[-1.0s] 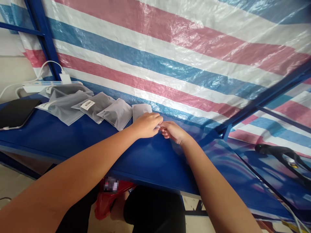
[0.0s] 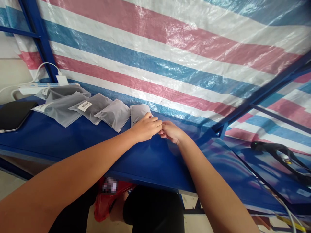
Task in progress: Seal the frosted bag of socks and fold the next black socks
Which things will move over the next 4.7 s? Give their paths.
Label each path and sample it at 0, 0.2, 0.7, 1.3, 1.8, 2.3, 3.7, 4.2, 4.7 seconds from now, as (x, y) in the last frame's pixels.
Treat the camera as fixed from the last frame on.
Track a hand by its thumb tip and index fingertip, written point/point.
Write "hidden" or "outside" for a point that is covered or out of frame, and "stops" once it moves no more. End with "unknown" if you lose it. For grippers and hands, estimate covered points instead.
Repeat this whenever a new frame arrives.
frosted zip bag: (140, 113) (141, 112) (138, 106) hidden hidden (158, 119) (154, 116) (157, 117) (157, 117)
left hand: (153, 126)/(155, 131) (153, 127)/(156, 131) (152, 117)/(153, 118) (156, 115)/(157, 118) (154, 117)/(157, 120) (153, 111)/(154, 114) (140, 104)/(141, 108) unknown
right hand: (156, 129)/(159, 129) (156, 129)/(158, 129) (155, 122)/(152, 116) (158, 119)/(156, 117) (157, 118)/(155, 119) (172, 114)/(171, 114) (174, 115)/(173, 114) (173, 146)/(171, 130) unknown

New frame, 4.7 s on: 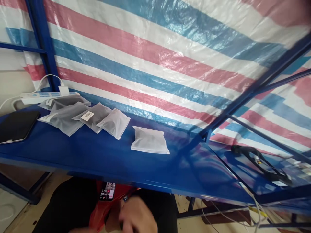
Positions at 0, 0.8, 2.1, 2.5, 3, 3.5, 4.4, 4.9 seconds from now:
frosted zip bag: (150, 140) (149, 131) (147, 127) (146, 126) (150, 128) (146, 126) (142, 124) (141, 123)
black socks: hidden hidden hidden hidden hidden (159, 134) (157, 126) (156, 127)
left hand: (117, 187)/(118, 182) (147, 130)/(146, 128) (143, 126)/(143, 125) (140, 122)/(140, 120) (143, 123)/(145, 120) (138, 121)/(137, 124) (137, 120)/(140, 116) (141, 130)/(140, 129)

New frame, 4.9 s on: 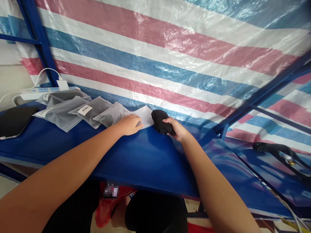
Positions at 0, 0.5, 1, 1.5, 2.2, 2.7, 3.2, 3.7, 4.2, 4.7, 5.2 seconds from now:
frosted zip bag: (144, 117) (146, 129) (149, 126) (149, 125) (149, 122) (150, 121) (137, 117) stops
black socks: (162, 122) (164, 121) (162, 119) (171, 119) (171, 119) (169, 119) (156, 118) (149, 115) (154, 122) (157, 122) (154, 122)
left hand: (144, 124)/(143, 124) (147, 114)/(149, 116) (150, 128)/(147, 119) (160, 143)/(163, 134) (137, 128)/(140, 130) (141, 125)/(139, 129) (150, 113)/(149, 117) (145, 111)/(148, 114) (150, 116)/(154, 115) (158, 121)/(152, 113) (154, 122)/(153, 118)
right hand: (163, 121)/(162, 119) (165, 119)/(165, 118) (164, 117)/(164, 116) (172, 116)/(174, 116) (173, 116)/(177, 117) (171, 116)/(175, 116) (158, 118)/(162, 114) (160, 116)/(160, 112) (151, 121)/(151, 117) unknown

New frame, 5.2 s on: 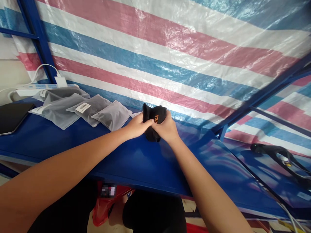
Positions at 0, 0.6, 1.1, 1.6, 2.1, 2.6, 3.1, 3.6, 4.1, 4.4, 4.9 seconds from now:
black socks: (154, 121) (150, 120) (151, 118) (152, 120) (152, 121) (148, 121) (152, 127) (154, 131) stops
left hand: (153, 121)/(153, 117) (141, 114)/(143, 112) (140, 116)/(143, 114) (154, 116)/(150, 111) (147, 121)/(146, 109) (144, 108)/(144, 110) unknown
right hand: (151, 122)/(161, 111) (163, 109)/(153, 114) (164, 110)/(154, 113) (154, 120)/(160, 112) (155, 118)/(159, 112) (161, 117)/(156, 118) unknown

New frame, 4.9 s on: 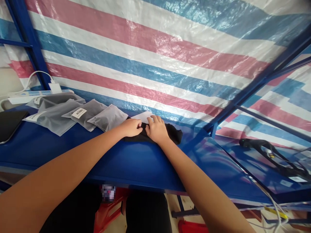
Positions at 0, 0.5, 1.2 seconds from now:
right hand: (147, 126)/(148, 120) (147, 118)/(149, 121) (142, 122)/(146, 124)

